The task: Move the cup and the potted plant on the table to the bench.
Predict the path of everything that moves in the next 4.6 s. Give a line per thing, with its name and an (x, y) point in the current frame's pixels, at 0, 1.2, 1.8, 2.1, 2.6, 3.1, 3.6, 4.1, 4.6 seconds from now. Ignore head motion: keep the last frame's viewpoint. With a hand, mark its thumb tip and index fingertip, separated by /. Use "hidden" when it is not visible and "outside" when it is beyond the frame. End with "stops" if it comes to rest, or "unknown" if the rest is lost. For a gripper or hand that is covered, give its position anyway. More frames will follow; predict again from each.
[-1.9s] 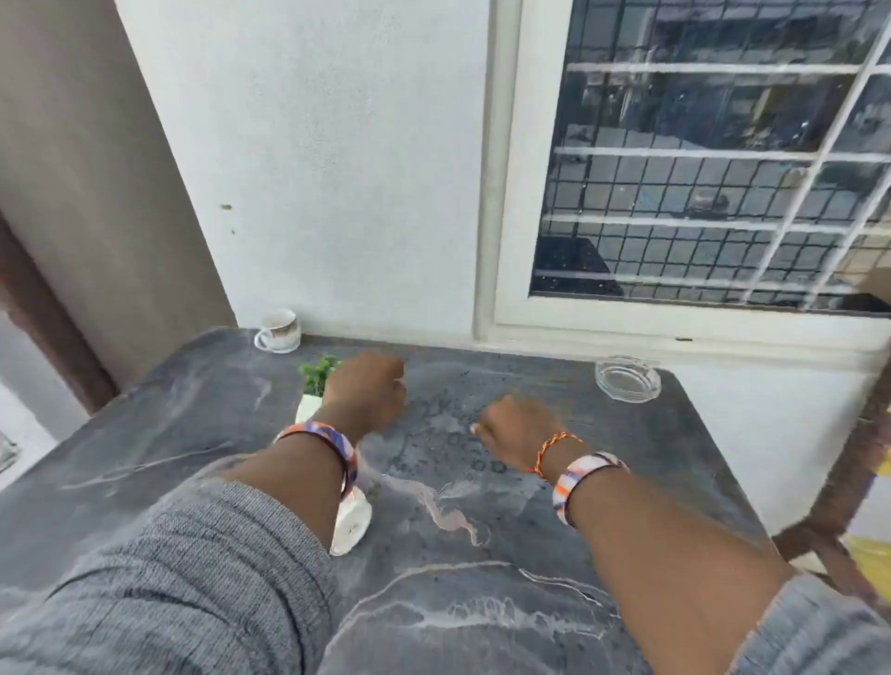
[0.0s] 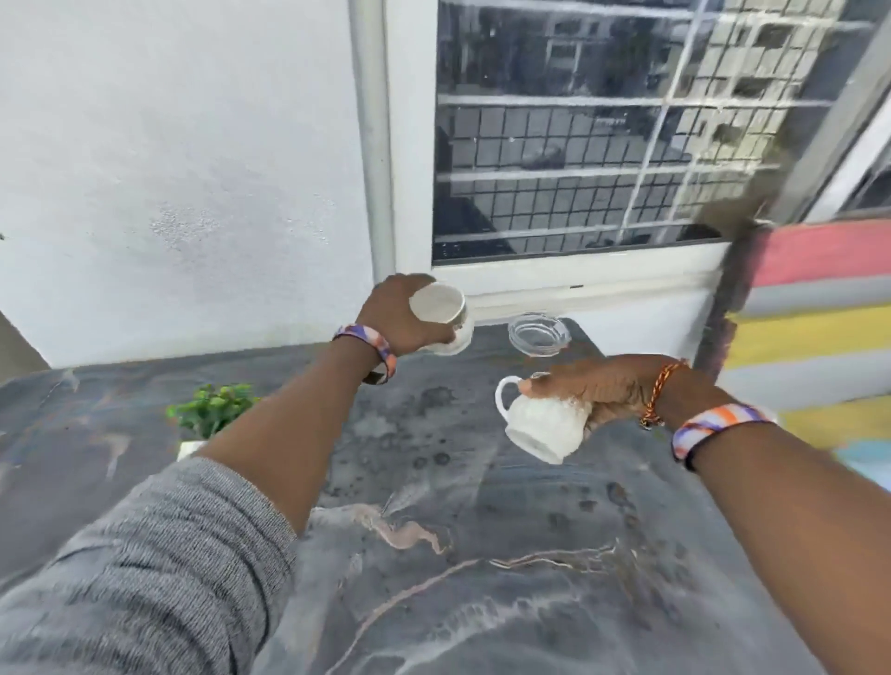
white patterned cup: (441, 317) outside outside outside outside stops
white patterned cup: (543, 422) outside outside outside outside stops
clear glass ashtray: (539, 334) (539, 334) (539, 334) (539, 334) (539, 334) (539, 334) (539, 334) (539, 334) (524, 349)
left hand: (463, 330)/(443, 295) outside outside outside outside outside (795, 469)/(754, 444) (568, 406)/(541, 386) (322, 415)/(217, 402)
right hand: (510, 388)/(524, 419) outside outside outside outside outside (817, 467)/(797, 474) (562, 366)/(561, 333) (537, 361)/(535, 357)

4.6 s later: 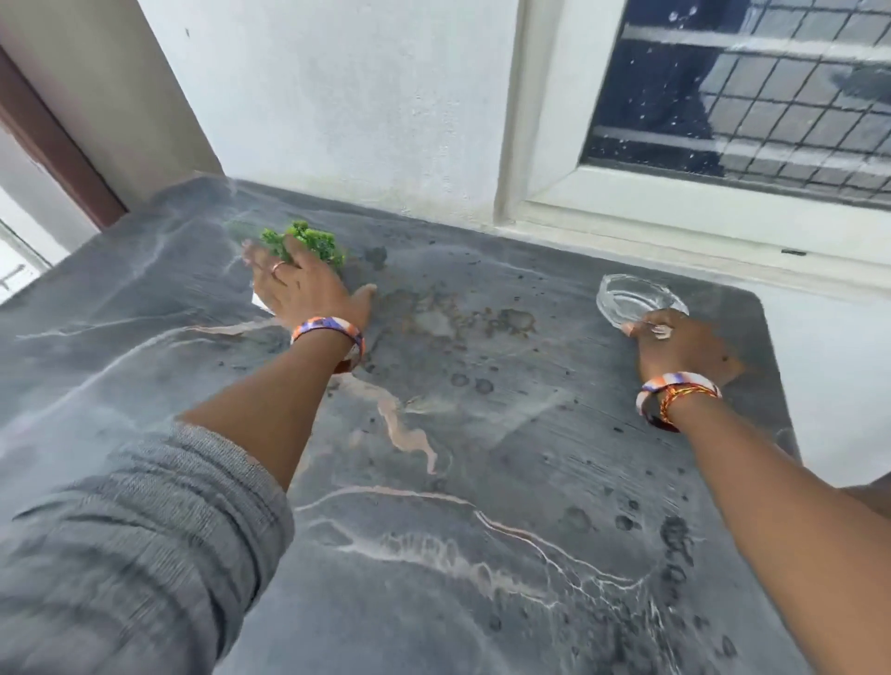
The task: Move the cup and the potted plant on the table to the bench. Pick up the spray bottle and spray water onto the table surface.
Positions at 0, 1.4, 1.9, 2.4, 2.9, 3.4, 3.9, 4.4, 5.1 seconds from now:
small green plant in white pot: (290, 264) outside outside outside outside outside stops
clear glass ashtray: (640, 303) hidden hidden outside outside outside stops
left hand: (371, 287)/(279, 237) outside unknown

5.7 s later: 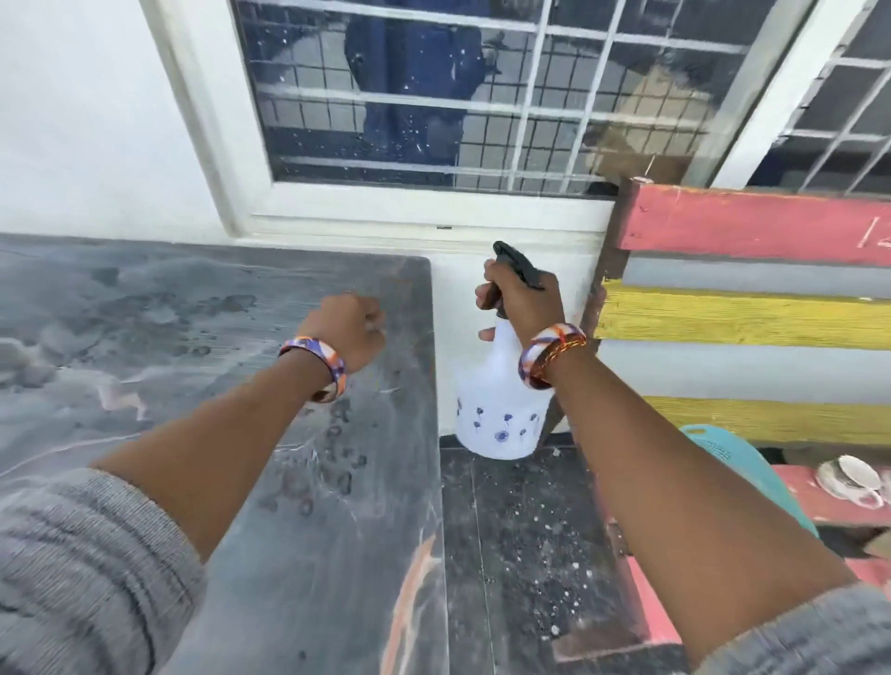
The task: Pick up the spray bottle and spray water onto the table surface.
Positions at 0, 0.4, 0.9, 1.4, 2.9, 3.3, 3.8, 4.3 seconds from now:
white spray bottle with black trigger: (503, 379) (411, 333) (257, 301) (253, 435) outside outside outside (4, 479)
left hand: (380, 329)/(378, 322) (245, 310)/(253, 298) (89, 321)/(100, 320) (62, 384)/(74, 378) outside outside outside outside
right hand: (485, 269)/(481, 286) (360, 238)/(362, 261) (178, 215)/(186, 232) (161, 320)/(167, 346) outside outside outside (9, 332)/outside

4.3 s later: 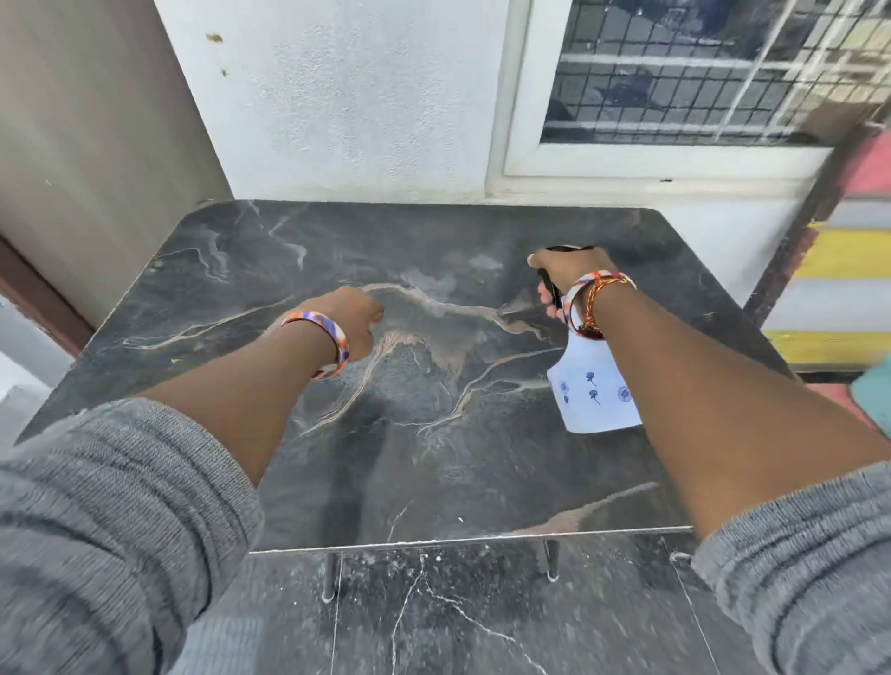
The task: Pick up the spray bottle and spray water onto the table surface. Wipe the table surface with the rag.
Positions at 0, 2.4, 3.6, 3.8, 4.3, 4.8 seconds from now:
white spray bottle with black trigger: (590, 365) outside stops
red and white checkered rag: hidden outside outside outside (873, 231) (777, 223)
left hand: (353, 331)/(375, 318) outside outside outside (824, 211)/(863, 211) (754, 223)/(723, 219)
right hand: (531, 263)/(532, 278) outside outside outside (872, 205)/(841, 215) (787, 172)/(769, 167)

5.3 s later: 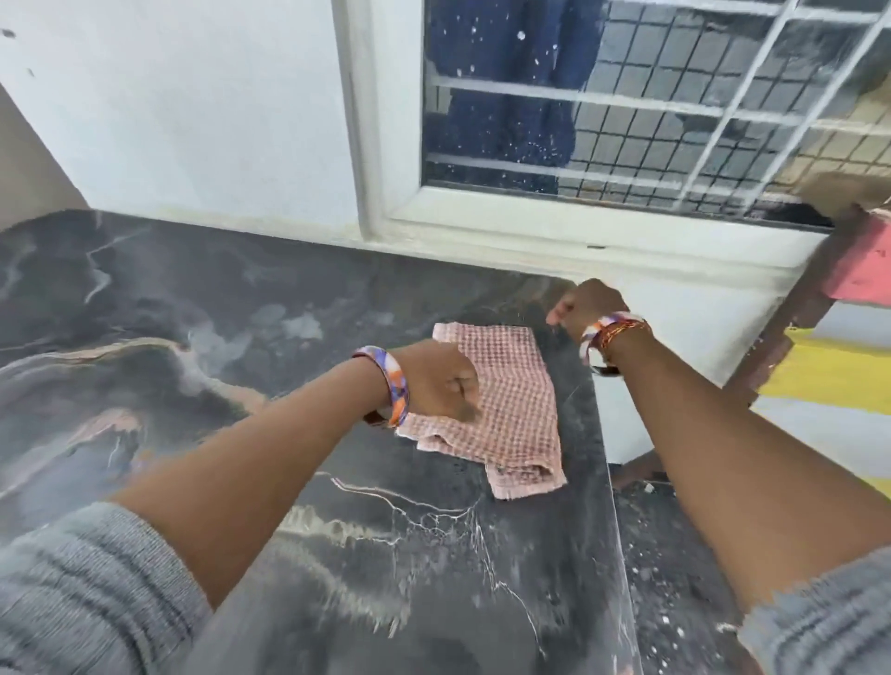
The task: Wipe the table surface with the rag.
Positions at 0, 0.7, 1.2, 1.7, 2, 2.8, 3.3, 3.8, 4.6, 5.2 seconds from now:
red and white checkered rag: (494, 406) (352, 349) (503, 323) (407, 304) (538, 330) (419, 382) (499, 400) (533, 322) (350, 313) (538, 354)
left hand: (473, 415)/(468, 402) (284, 292)/(303, 278) (332, 280)/(339, 265) (341, 271)/(350, 266) (404, 283)/(414, 277) (346, 294)/(360, 291) (349, 293)/(353, 283) (341, 247)/(352, 243) (296, 243)/(312, 236) (382, 311)/(389, 300)
right hand: (562, 315)/(553, 320) (319, 314)/(311, 297) (486, 281)/(503, 266) (387, 272)/(391, 250) (534, 290)/(548, 274) (403, 347)/(415, 318) (484, 360)/(490, 331) (521, 280)/(534, 266) (322, 287)/(321, 262) (538, 314)/(554, 298)

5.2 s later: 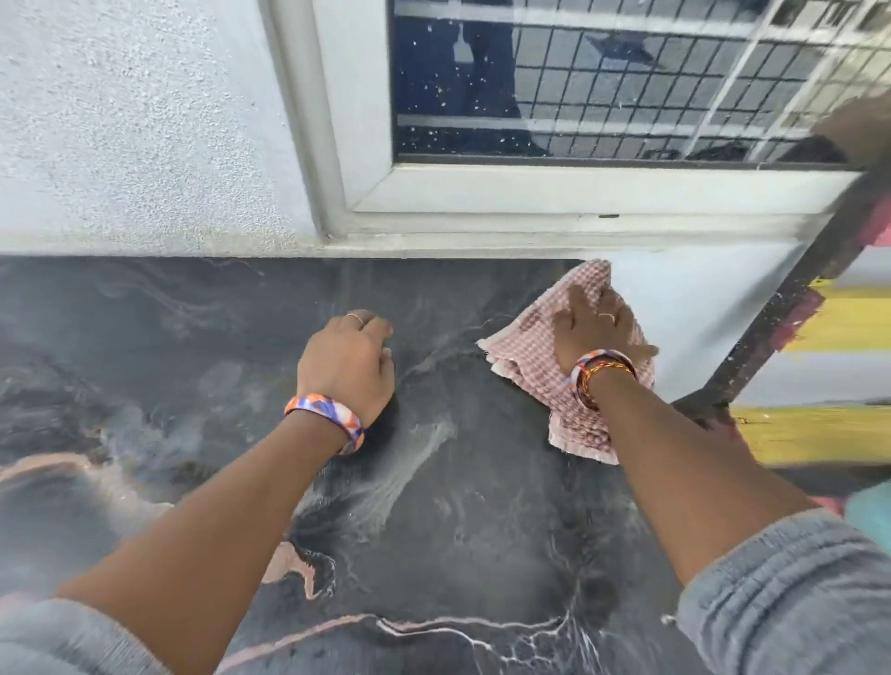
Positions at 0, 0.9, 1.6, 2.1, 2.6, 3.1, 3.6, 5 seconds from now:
red and white checkered rag: (571, 359) (390, 503) outside outside outside outside outside outside
left hand: (381, 349)/(383, 328) (241, 453)/(255, 419) outside outside outside outside outside outside
right hand: (566, 313)/(577, 286) (360, 459)/(348, 397) (745, 655)/(754, 595) outside outside outside outside outside

